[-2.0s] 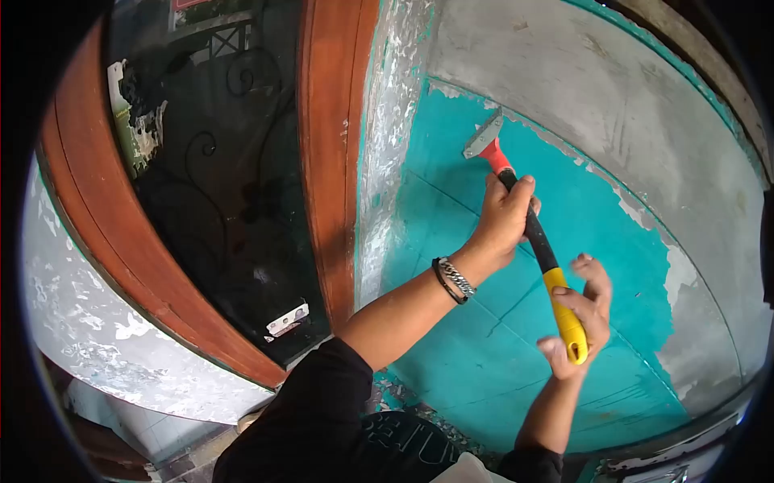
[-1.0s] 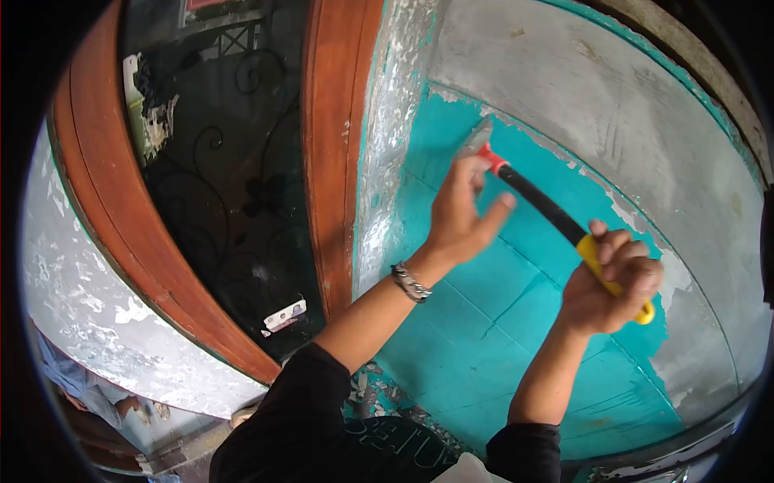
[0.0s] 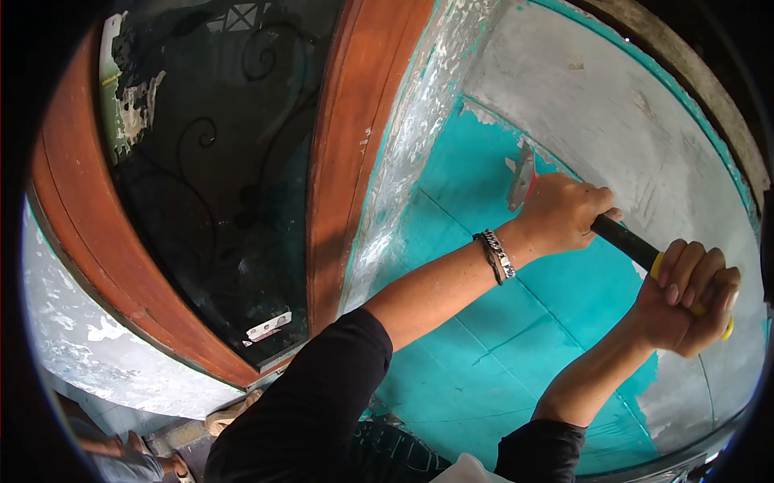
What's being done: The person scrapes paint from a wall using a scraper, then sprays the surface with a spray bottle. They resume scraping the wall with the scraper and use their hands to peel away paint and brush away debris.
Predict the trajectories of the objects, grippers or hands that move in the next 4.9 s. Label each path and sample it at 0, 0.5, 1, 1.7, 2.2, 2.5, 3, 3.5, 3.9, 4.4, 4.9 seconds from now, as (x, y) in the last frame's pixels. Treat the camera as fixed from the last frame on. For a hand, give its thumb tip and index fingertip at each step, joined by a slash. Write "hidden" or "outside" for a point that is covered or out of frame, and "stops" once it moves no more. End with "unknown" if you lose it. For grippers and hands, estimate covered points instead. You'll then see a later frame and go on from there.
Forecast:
paint scraper with red neck and black and yellow handle: (614, 233) (610, 184) (568, 234) (514, 216) (532, 216) (535, 227) (513, 202) (527, 198) (518, 192) (533, 194) (492, 277)
left hand: (611, 214)/(589, 214) (598, 172)/(582, 171) (569, 204)/(543, 200) (531, 189)/(508, 186) (538, 188)/(516, 188) (540, 198)/(516, 196) (519, 174)/(498, 175) (532, 173)/(506, 172) (524, 171)/(501, 171) (535, 170)/(515, 168) (499, 245)/(485, 244)
right hand: (732, 294)/(702, 306) (730, 207)/(699, 220) (664, 299)/(641, 302) (585, 298)/(568, 293) (614, 279)/(598, 278) (615, 296)/(598, 295) (588, 257)/(578, 259) (612, 249)/(598, 256) (604, 240)/(591, 245) (612, 241)/(598, 246) (535, 379)/(527, 346)

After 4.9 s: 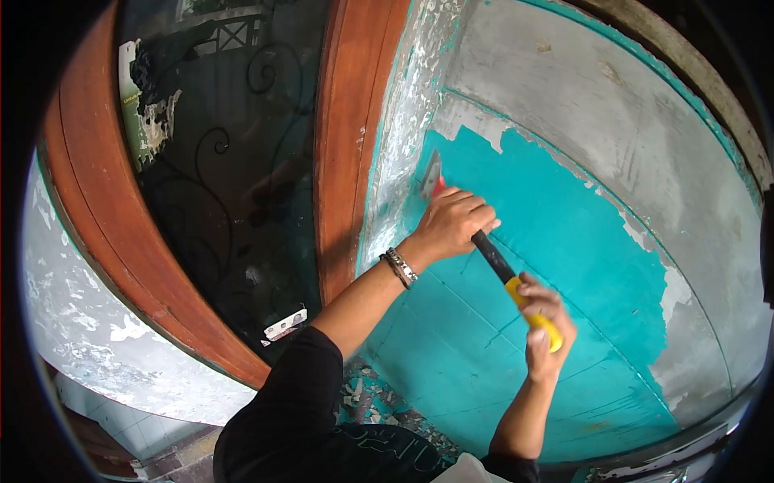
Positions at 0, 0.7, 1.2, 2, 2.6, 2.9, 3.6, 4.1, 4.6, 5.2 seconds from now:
paint scraper with red neck and black and yellow handle: (486, 249) (481, 309) (493, 384) (530, 362) (502, 176) (511, 179) (451, 241) (388, 238) (388, 235) (385, 227)
left hand: (493, 222)/(480, 222) (421, 177)/(440, 129) (420, 138)/(429, 123) (412, 313)/(395, 315) (305, 458)/(298, 455) (306, 445)/(297, 441) (297, 461)/(288, 460) (288, 448)/(279, 445) (276, 462)/(265, 459) (281, 459)/(271, 454)
right hand: (535, 338)/(526, 310) (509, 375)/(510, 358) (507, 442)/(507, 422) (505, 413)/(491, 400) (513, 238)/(522, 205) (527, 231)/(531, 196) (449, 299)/(465, 272) (383, 299)/(402, 269) (377, 293)/(399, 262) (370, 286)/(395, 254)

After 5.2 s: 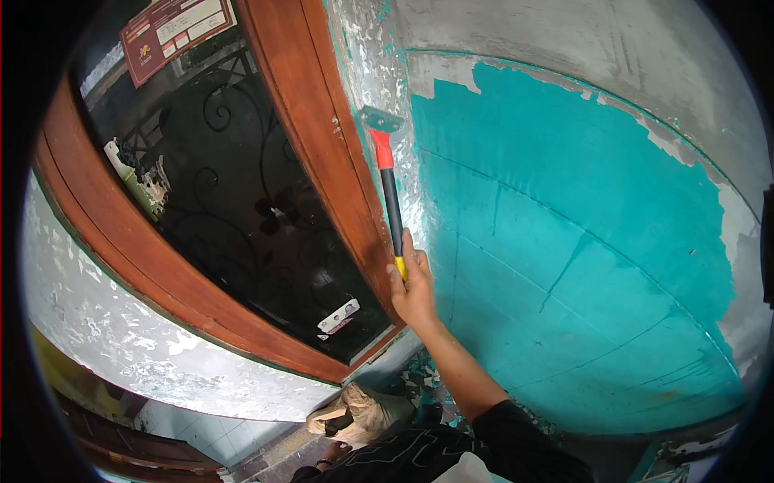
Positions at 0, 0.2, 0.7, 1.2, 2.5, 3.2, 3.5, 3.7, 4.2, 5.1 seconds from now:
paint scraper with red neck and black and yellow handle: (392, 204) (390, 207) (396, 183) (396, 188) (585, 335) (546, 237) (467, 179) (529, 259) (732, 372) hidden
left hand: (354, 446)/(346, 443) (353, 453)/(345, 440) (351, 443)/(344, 442) (354, 446)/(347, 444) (598, 305)/(600, 299) (543, 190)/(539, 197) (452, 127)/(459, 144) (516, 206)/(520, 212) (672, 379)/(694, 336) (582, 403)/(588, 391)
right hand: (391, 266)/(408, 229) (388, 272)/(405, 234) (395, 247)/(411, 210) (401, 246)/(415, 210) (574, 409)/(595, 372) (561, 313)/(570, 275) (491, 253)/(492, 210) (549, 339)/(560, 297) unknown

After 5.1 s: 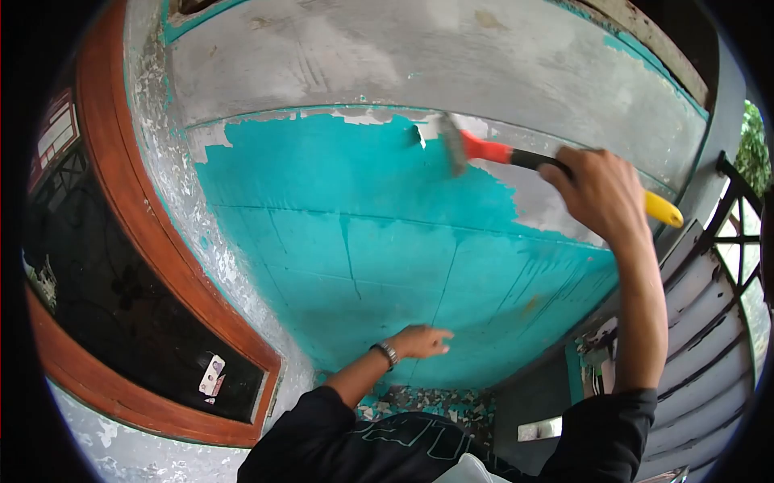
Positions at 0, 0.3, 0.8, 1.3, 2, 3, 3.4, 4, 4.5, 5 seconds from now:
paint scraper with red neck and black and yellow handle: (550, 167) (573, 145) (472, 133) (398, 157) (296, 114) (399, 70) (353, 89) (438, 68) (335, 72) (281, 211)
left hand: (445, 349)/(447, 338) (371, 377)/(370, 367) (347, 389)/(341, 380) (316, 418)/(308, 414) (317, 398)/(311, 392) (301, 406)/(296, 403) (333, 381)/(329, 373) (319, 438)/(313, 433) (316, 427)/(310, 426) (318, 419)/(314, 413)
right hand: (553, 166)/(571, 171) (566, 145)/(583, 145) (456, 136)/(483, 136) (388, 161)/(419, 160) (280, 120)/(309, 111) (385, 80)/(419, 66) (330, 99)/(369, 85) (412, 72)/(458, 65) (313, 82)/(351, 67) (275, 216)/(286, 203)

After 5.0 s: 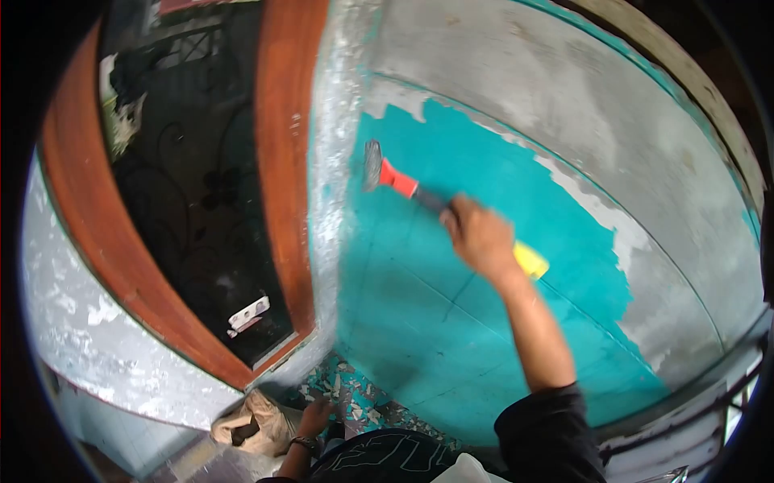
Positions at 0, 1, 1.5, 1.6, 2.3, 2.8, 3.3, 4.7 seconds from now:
paint scraper with red neck and black and yellow handle: (447, 214) (625, 421) (701, 349) (692, 343) (690, 344) (702, 360) (713, 374) (693, 326)
left hand: (331, 405)/(327, 397) (608, 409)/(626, 405) (684, 365)/(686, 343) (677, 358)/(688, 331) (332, 443)/(335, 433) (345, 445)/(336, 432) (325, 444)/(316, 435) (312, 444)/(305, 440)
right hand: (441, 215)/(453, 209) (667, 475)/(677, 452) (747, 334)/(742, 319) (734, 319)/(724, 317) (732, 312)/(722, 315) (738, 336)/(730, 338) (745, 357)/(738, 359) (729, 295)/(725, 297)

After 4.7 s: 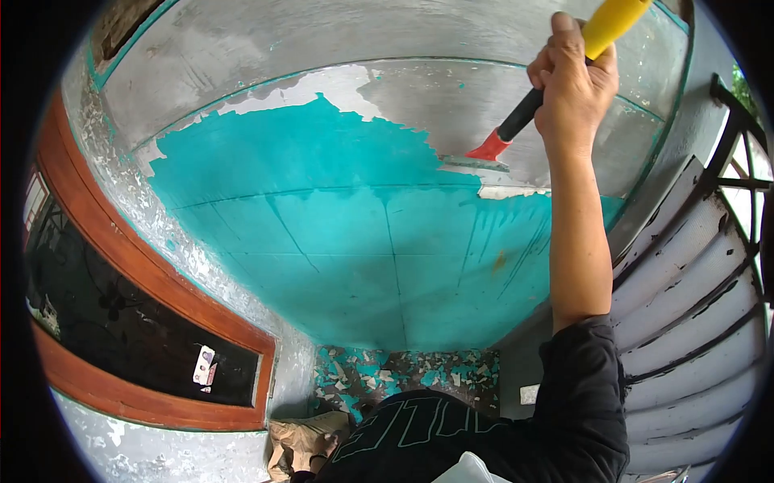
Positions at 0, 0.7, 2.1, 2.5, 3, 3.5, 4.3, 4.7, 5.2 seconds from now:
paint scraper with red neck and black and yellow handle: (533, 101) (504, 113) (453, 91) (467, 90) (463, 105) (464, 102) (420, 60) (419, 34) (400, 90)
left hand: (336, 435)/(331, 434) (325, 420)/(319, 416) (321, 414)/(319, 409) (322, 426)/(315, 426) (325, 424)/(321, 415) (318, 429)/(316, 418) (326, 431)/(323, 420) (325, 428)/(321, 423) (321, 414)/(322, 416)
right hand: (558, 19)/(561, 30) (522, 26)/(526, 35) (449, 2)/(465, 16) outside/(490, 7) (465, 13)/(479, 23) (465, 10)/(481, 19) outside outside outside/(410, 11)

